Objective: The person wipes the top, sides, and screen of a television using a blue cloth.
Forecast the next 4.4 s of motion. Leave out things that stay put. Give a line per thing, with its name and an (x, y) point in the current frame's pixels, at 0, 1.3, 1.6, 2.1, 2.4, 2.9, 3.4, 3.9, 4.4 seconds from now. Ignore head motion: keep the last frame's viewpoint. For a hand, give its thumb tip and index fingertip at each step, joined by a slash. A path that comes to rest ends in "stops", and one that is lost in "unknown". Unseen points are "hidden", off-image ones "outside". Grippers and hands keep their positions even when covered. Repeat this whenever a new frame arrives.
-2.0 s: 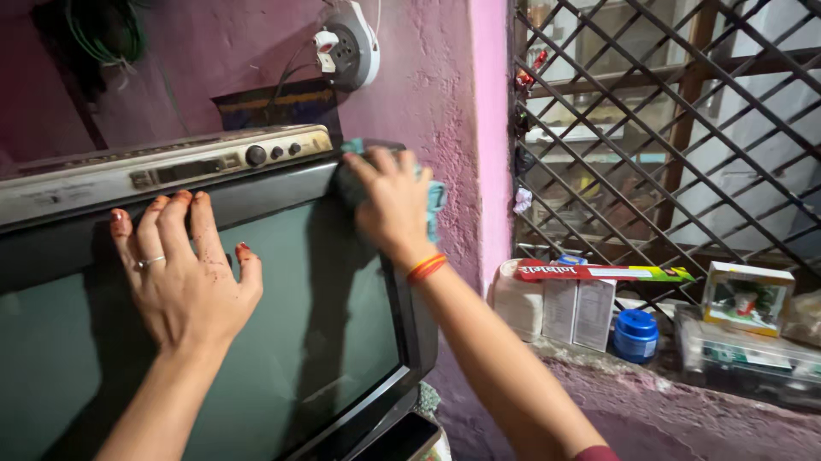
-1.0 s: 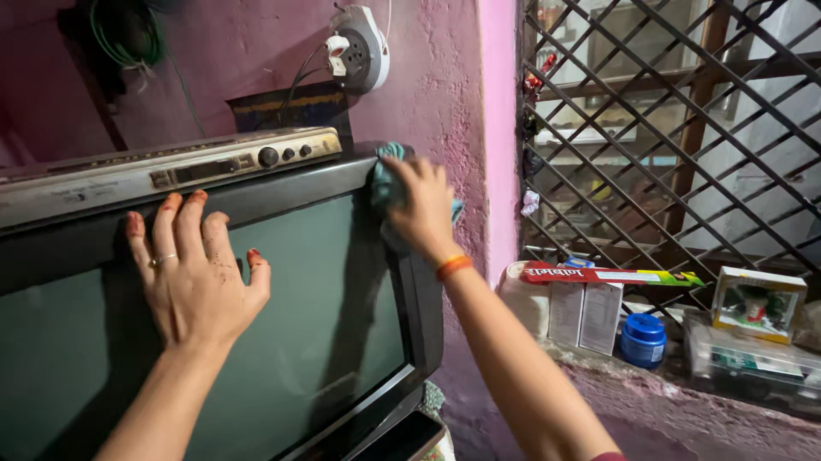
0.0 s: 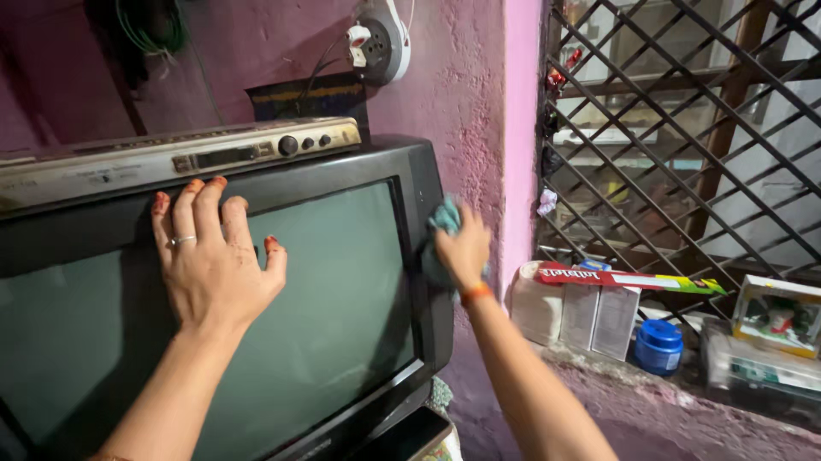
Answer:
blue cloth: (444, 238) (453, 291) (438, 213) (448, 295) (439, 256) (450, 308) (438, 254) (438, 288) (429, 260)
left hand: (267, 236)/(237, 208) (266, 235)/(238, 210) (269, 234)/(241, 210) (269, 233)/(244, 207) (305, 231)/(281, 201) (341, 225)/(323, 192) (344, 223)/(328, 194) (346, 227)/(328, 191) (351, 230)/(333, 189)
right hand: (441, 230)/(460, 205) (459, 261)/(461, 255) (441, 192)/(445, 170) (451, 269)/(455, 258) (443, 235)/(451, 214) (455, 287)/(463, 271) (441, 243)/(455, 220) (450, 267)/(462, 255) (429, 249)/(449, 228)

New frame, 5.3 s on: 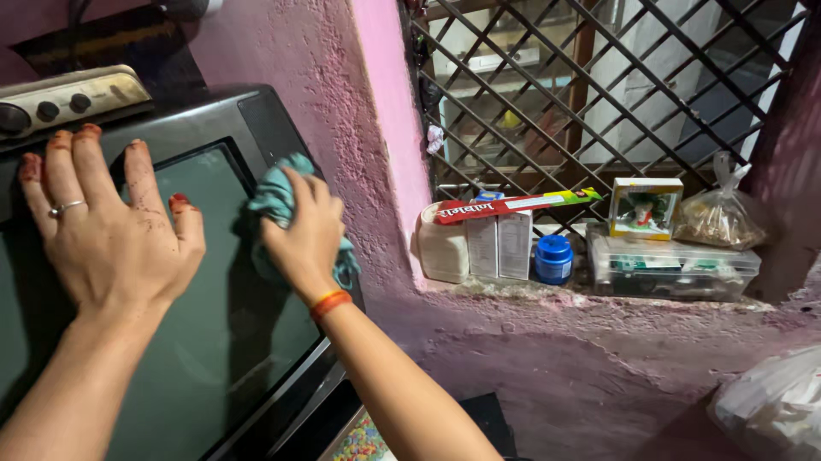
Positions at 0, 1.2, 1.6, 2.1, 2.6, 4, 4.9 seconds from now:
blue cloth: (282, 215) (268, 215) (259, 220) (237, 212) (231, 179) (230, 144) (284, 159)
left hand: (168, 208)/(127, 171) (159, 198)/(118, 176) (155, 201)/(111, 177) (160, 198)/(117, 168) (185, 193)/(111, 159) (191, 191)/(103, 151) (202, 182)/(122, 156)
right hand: (270, 221)/(285, 167) (254, 226)/(227, 172) (237, 227)/(215, 174) (168, 204)/(172, 155) (209, 175)/(198, 109) (229, 154)/(187, 83) (277, 139)/(279, 100)

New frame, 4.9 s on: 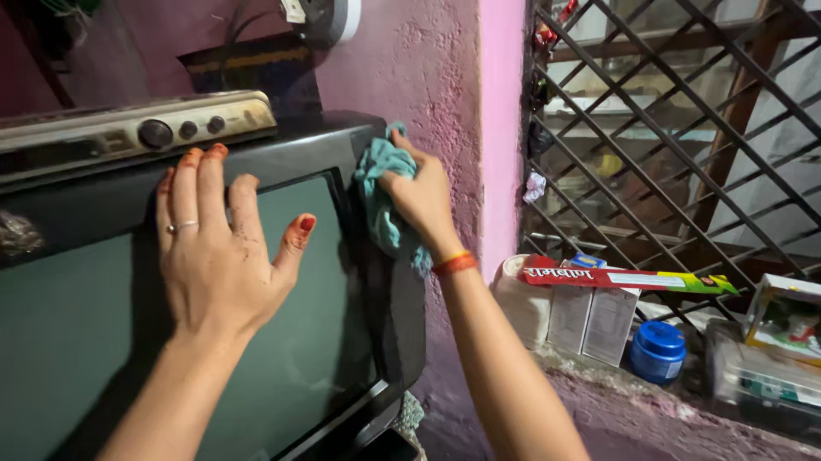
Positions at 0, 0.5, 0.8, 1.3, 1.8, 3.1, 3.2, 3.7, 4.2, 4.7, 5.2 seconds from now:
blue cloth: (386, 195) (403, 236) (401, 216) (411, 242) (397, 200) (398, 266) (388, 229) (412, 345) (375, 239) (379, 282) (375, 266)
left hand: (311, 218)/(246, 182) (313, 215)/(277, 169) (353, 178)/(333, 118) (358, 176)/(338, 116) (361, 178)/(340, 117) (362, 173)/(340, 123) (359, 173)/(339, 126) (353, 171)/(335, 127) stops
right hand: (384, 175)/(392, 136) (405, 219)/(410, 175) (394, 196)/(400, 150) (411, 227)/(406, 185) (397, 184)/(396, 138) (403, 255)/(418, 216) (395, 227)/(407, 177) (408, 334)/(427, 290) (365, 254)/(382, 184) (378, 309)/(376, 242) (379, 301)/(370, 233)

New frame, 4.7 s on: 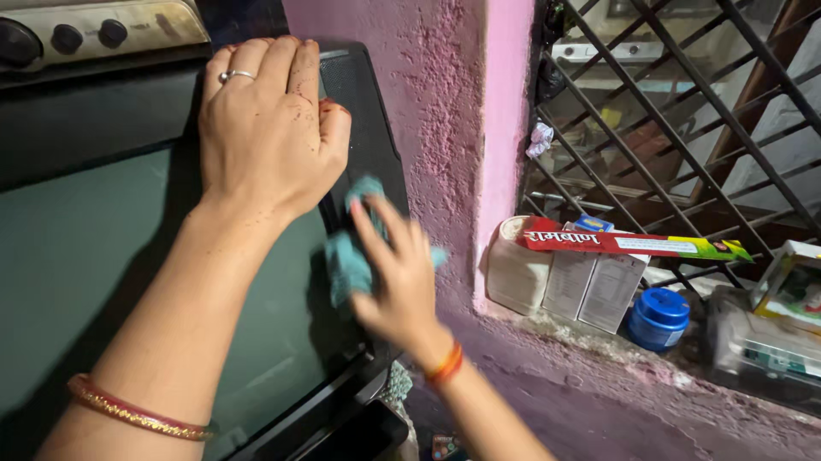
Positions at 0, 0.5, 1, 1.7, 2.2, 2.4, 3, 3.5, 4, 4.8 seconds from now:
blue cloth: (359, 251) (355, 232) (355, 240) (378, 299) (356, 195) (365, 268) (360, 213) (382, 348) (414, 301) (410, 248)
left hand: (321, 105)/(302, 57) (326, 108)/(302, 55) (327, 110)/(303, 55) (318, 108)/(304, 51) (324, 104)/(306, 54) (323, 105)/(303, 56) (327, 108)/(304, 55) (319, 115)/(294, 50) (322, 117)/(298, 49) (323, 131)/(306, 52)
right hand: (359, 281)/(355, 204) (360, 272)/(348, 192) (356, 266)/(350, 189) (374, 321)/(376, 269) (347, 216)/(355, 148) (368, 297)/(365, 248) (355, 241)/(355, 178) (384, 372)/(385, 325) (417, 315)/(422, 273) (414, 248)/(416, 193)

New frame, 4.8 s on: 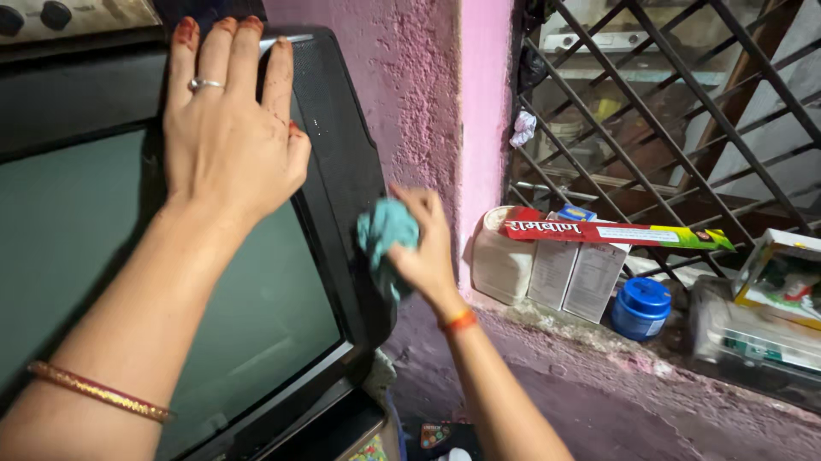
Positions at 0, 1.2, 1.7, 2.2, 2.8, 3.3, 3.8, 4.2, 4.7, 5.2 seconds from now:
blue cloth: (387, 241) (396, 287) (377, 345) (347, 355) (360, 342) (317, 351) (328, 331) (303, 282) (304, 347) (250, 201)
left hand: (292, 124)/(270, 46) (339, 393)/(335, 339) (331, 411)/(325, 355) (300, 428)/(292, 382) outside/(234, 417) outside/(227, 418) (243, 434)/(224, 388) (254, 428)/(227, 384) (257, 429)/(229, 391) (255, 437)/(233, 397)
right hand: (392, 240)/(394, 186) (402, 287)/(409, 252) (377, 352)/(394, 319) (337, 373)/(356, 339) (353, 350)/(376, 320) (314, 355)/(325, 318) (323, 349)/(334, 304) (299, 284)/(312, 236) (303, 359)/(308, 316) (265, 203)/(272, 150)

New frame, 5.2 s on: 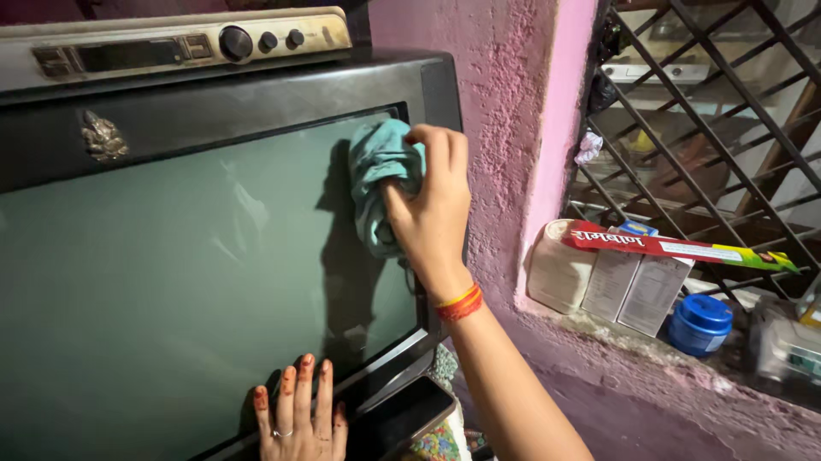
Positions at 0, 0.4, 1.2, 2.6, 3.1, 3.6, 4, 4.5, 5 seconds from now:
blue cloth: (385, 182) (382, 310) (290, 194) (200, 229) (242, 211) (13, 284) (300, 216) (176, 268) (227, 256)
left hand: (338, 404)/(325, 364) (338, 402)/(323, 365) (323, 418)/(316, 380) (265, 453)/(256, 413) (259, 457)/(248, 419) outside/(193, 422) (219, 433)/(184, 397) (203, 428)/(155, 384) (191, 422)/(139, 388)
right hand: (394, 185)/(414, 139) (382, 312)/(401, 280) (274, 179)/(304, 135) (207, 231)/(220, 184) (224, 181)/(256, 151) (31, 283)/outside (304, 188)/(332, 155) (181, 267)/(179, 226) (229, 247)/(237, 209)

